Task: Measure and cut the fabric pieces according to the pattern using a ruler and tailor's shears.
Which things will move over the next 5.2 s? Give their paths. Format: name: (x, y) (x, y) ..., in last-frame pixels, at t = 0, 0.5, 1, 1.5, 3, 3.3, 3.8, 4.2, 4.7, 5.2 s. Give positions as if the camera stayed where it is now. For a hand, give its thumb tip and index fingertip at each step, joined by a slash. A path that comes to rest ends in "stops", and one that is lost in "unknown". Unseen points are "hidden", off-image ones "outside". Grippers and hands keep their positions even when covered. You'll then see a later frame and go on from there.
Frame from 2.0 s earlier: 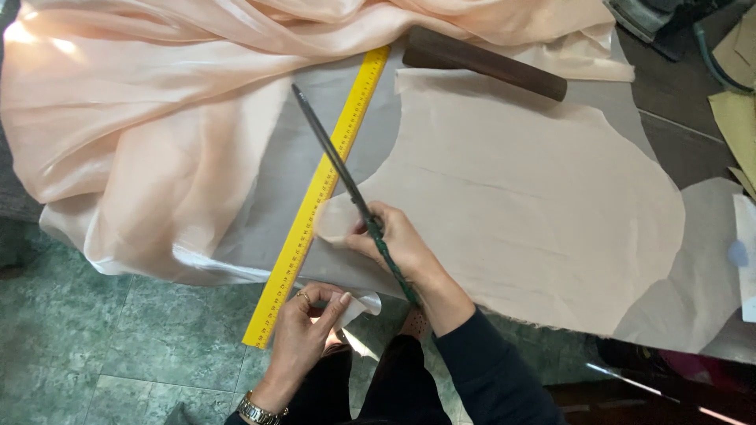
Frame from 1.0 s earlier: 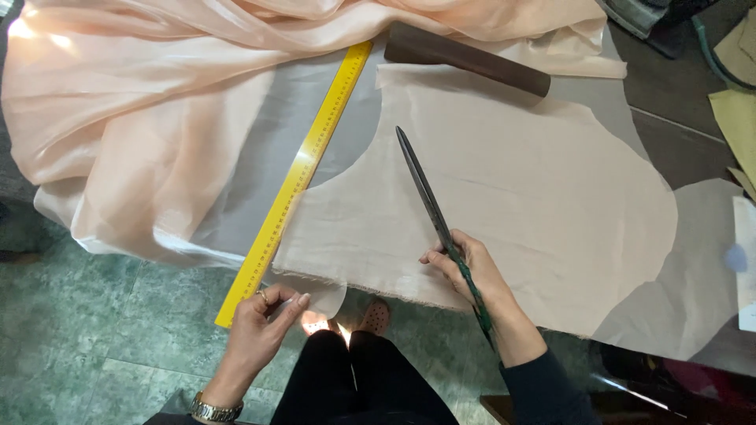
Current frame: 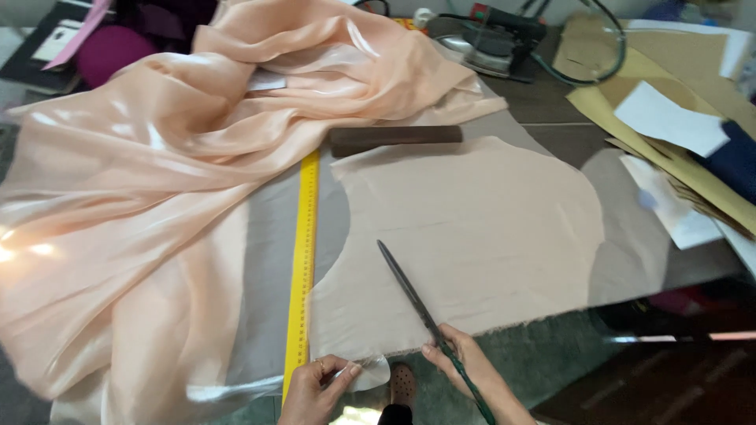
green-handled tailor's shears: (431, 327) (435, 341) (430, 340) (435, 341) (439, 350) (440, 351) (442, 344) (362, 365) (349, 384) (359, 369)
cut peach fabric pattern piece: (455, 236) (455, 236) (455, 236) (455, 236) (455, 236) (455, 236) (455, 236) (455, 236) (455, 236) (449, 254)
large shiny peach fabric: (189, 159) (236, 140) (233, 140) (248, 136) (210, 163) (210, 173) (189, 194) (154, 235) (160, 262) (164, 284)
left hand: (357, 369)/(355, 379) (352, 371)/(348, 377) (349, 372)/(346, 377) (347, 372)/(343, 377) (356, 387)/(358, 389) (362, 396)/(363, 395) (371, 407)/(369, 413) (379, 420)/(379, 419) (392, 424)/(394, 421) (387, 422)/(390, 417)
right hand: (421, 342)/(433, 333) (429, 357)/(446, 340) (422, 357)/(438, 338) (425, 358)/(433, 343) (427, 368)/(441, 355) (429, 373)/(442, 366) (432, 366)/(441, 372) (369, 395)/(346, 362) (358, 408)/(366, 403) (365, 398)/(337, 365)

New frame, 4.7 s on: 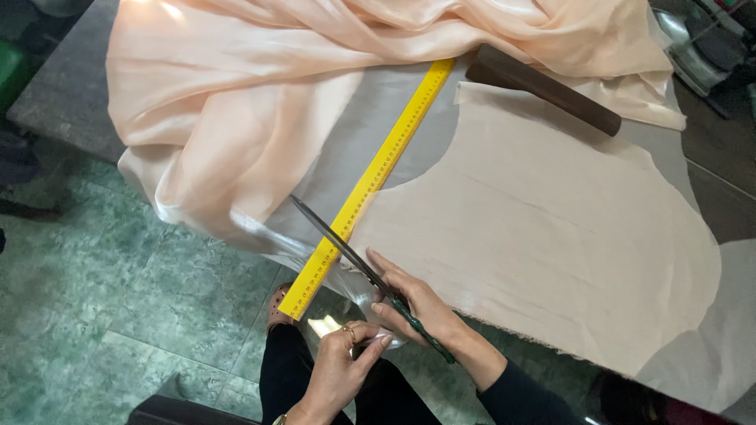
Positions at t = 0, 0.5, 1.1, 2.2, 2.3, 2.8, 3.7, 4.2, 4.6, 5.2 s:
green-handled tailor's shears: (374, 280) (390, 273) (498, 212) (495, 324) (494, 324) (495, 320) (490, 316) stops
cut peach fabric pattern piece: (543, 224) (544, 224) (550, 207) stops
large shiny peach fabric: (272, 65) (266, 87) (257, 135) (255, 171) (254, 174) (253, 179) (272, 207) (271, 197) stops
left hand: (389, 338)/(392, 338) (387, 334)/(390, 332) (405, 339)/(405, 333) (430, 349)/(424, 340) (431, 349)/(425, 342) (434, 352)/(430, 344) (436, 350)/(432, 338) (440, 354)/(435, 340) stops
right hand: (373, 304)/(380, 305) (383, 300)/(371, 259) (486, 238)/(484, 230) (524, 350)/(504, 323) (519, 347)/(501, 320) (499, 332)/(476, 316) (500, 333)/(492, 339) (504, 336)/(496, 344) stops

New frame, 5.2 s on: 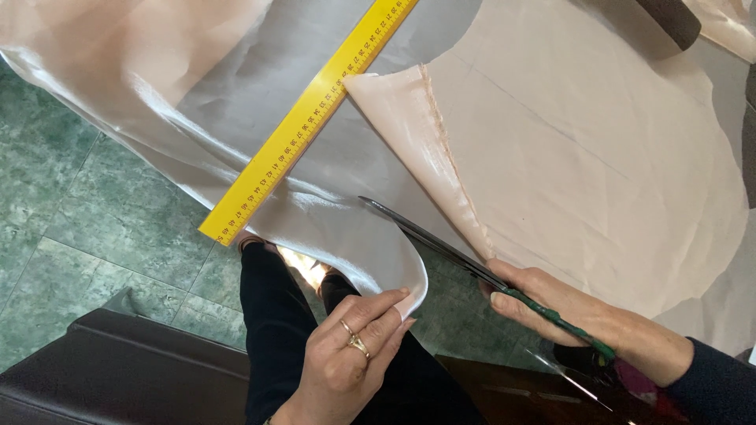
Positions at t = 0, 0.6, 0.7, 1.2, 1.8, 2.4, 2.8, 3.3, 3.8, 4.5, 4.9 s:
green-handled tailor's shears: (482, 273) (483, 270) (482, 269) (481, 270) (478, 266) (485, 268) (452, 235) (363, 159) (373, 148) (378, 135) (375, 117)
yellow ruler: (326, 91) (326, 91) (326, 91) (326, 91) (326, 91) (326, 91) (326, 91) (326, 91) (336, 70) outside outside
large shiny peach fabric: (148, 47) (143, 49) (143, 49) (142, 43) (139, 40) (139, 33) outside outside outside outside outside
left hand: (413, 322)/(407, 306) (413, 322)/(408, 303) (412, 320)/(407, 306) (415, 319)/(410, 305) (418, 322)/(414, 306) (397, 309)/(392, 290) (319, 246)/(316, 241) (239, 257)/(229, 253) (223, 211)/(227, 203) outside outside
right hand: (493, 299)/(487, 307) (489, 294)/(493, 303) (489, 294)/(498, 302) (486, 291)/(489, 301) (482, 289)/(488, 298) (491, 294)/(494, 301) (432, 282)/(416, 235) (339, 213)/(346, 218) (348, 190)/(355, 200) (341, 158)/(353, 169) (340, 155)/(347, 160)

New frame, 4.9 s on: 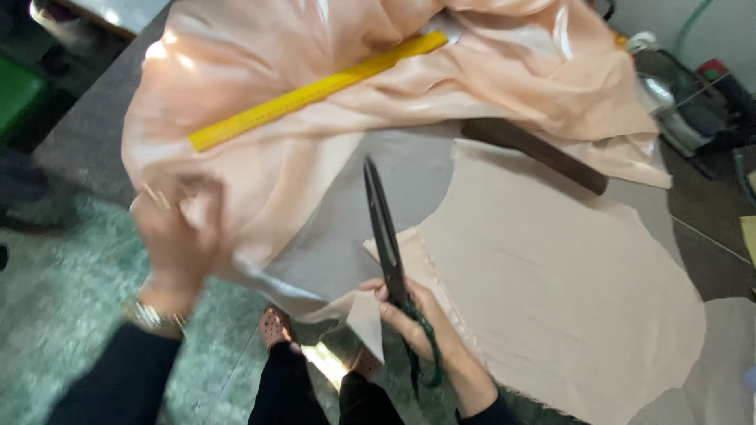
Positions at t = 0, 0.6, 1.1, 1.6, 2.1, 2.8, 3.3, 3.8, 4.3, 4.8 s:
green-handled tailor's shears: (393, 277) (383, 287) (396, 286) (397, 263) (390, 224) (380, 219) (381, 218) (387, 214) (396, 212) (413, 209)
large shiny peach fabric: (331, 83) (295, 128) (304, 142) (331, 124) (318, 65) (321, 52) (330, 50) (364, 35) (384, 39) (375, 22)
left hand: (210, 180)/(197, 189) (349, 331)/(317, 319) (195, 362)/(198, 366) (312, 116)/(305, 115) (303, 155)/(321, 140) (320, 190)/(338, 179) (329, 183)/(341, 173) (330, 184)/(344, 175) (327, 191)/(341, 182) (379, 129)/(396, 117)
right hand: (375, 303)/(379, 303) (365, 315)/(372, 318) (379, 314)/(380, 317) (377, 290)/(380, 294) (366, 235)/(367, 238) (357, 227)/(360, 229) (359, 226)/(361, 230) (369, 222)/(372, 225) (375, 213)/(375, 215) (390, 204)/(403, 225)

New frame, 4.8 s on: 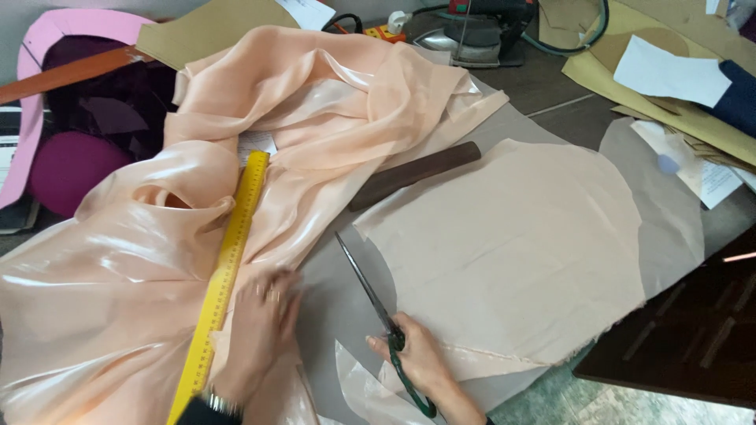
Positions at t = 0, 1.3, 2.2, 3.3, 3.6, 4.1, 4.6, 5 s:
green-handled tailor's shears: (386, 322) (412, 293) (281, 357) hidden hidden hidden hidden hidden
large shiny peach fabric: (207, 230) (224, 200) (217, 208) (264, 156) (270, 154) (274, 150) (272, 164) (273, 160)
left hand: (299, 297)/(301, 275) (276, 171)/(268, 155) (282, 226)/(279, 223) (316, 175)/(320, 149) (321, 176)/(328, 159) (316, 162)/(322, 147) (323, 182)/(326, 170) (319, 179)/(326, 167)
right hand: (368, 340)/(392, 342) (406, 328)/(415, 295) (313, 392)/(286, 355) (317, 286)/(316, 273) (437, 151)/(434, 150) (427, 135)/(422, 122) (412, 183)/(405, 165) (416, 186)/(401, 168)

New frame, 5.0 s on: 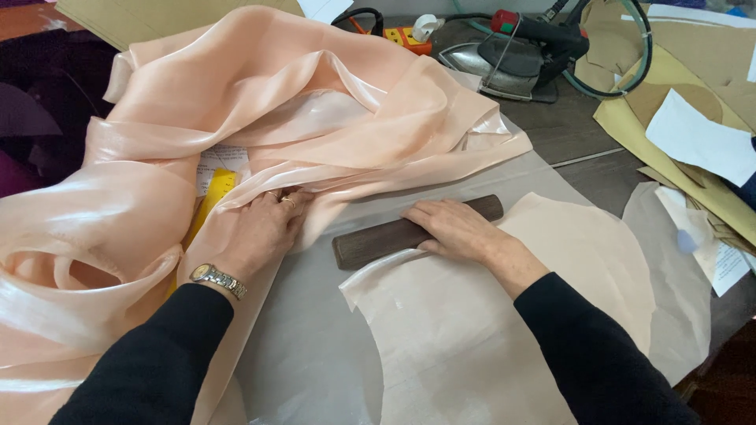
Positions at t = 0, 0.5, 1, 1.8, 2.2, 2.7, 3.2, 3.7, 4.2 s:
large shiny peach fabric: (242, 189) (240, 188) (239, 188) (250, 186) (286, 171) (285, 275) stops
dark brown weight bar: (416, 230) (416, 231) (426, 203) (431, 188) (435, 194) stops
left hand: (300, 216)/(312, 199) (302, 214)/(312, 198) (299, 216)/(313, 202) (300, 217)/(306, 208) (302, 226)/(313, 192) (332, 270)/(337, 252) (357, 403)/(354, 392) (319, 292)/(317, 270) (332, 279)/(329, 273)
right hand: (422, 247)/(406, 219) (435, 243)/(410, 217) (440, 219)/(420, 188) (442, 202)/(429, 168) (466, 310)/(467, 287) (578, 376)/(567, 368) outside outside outside

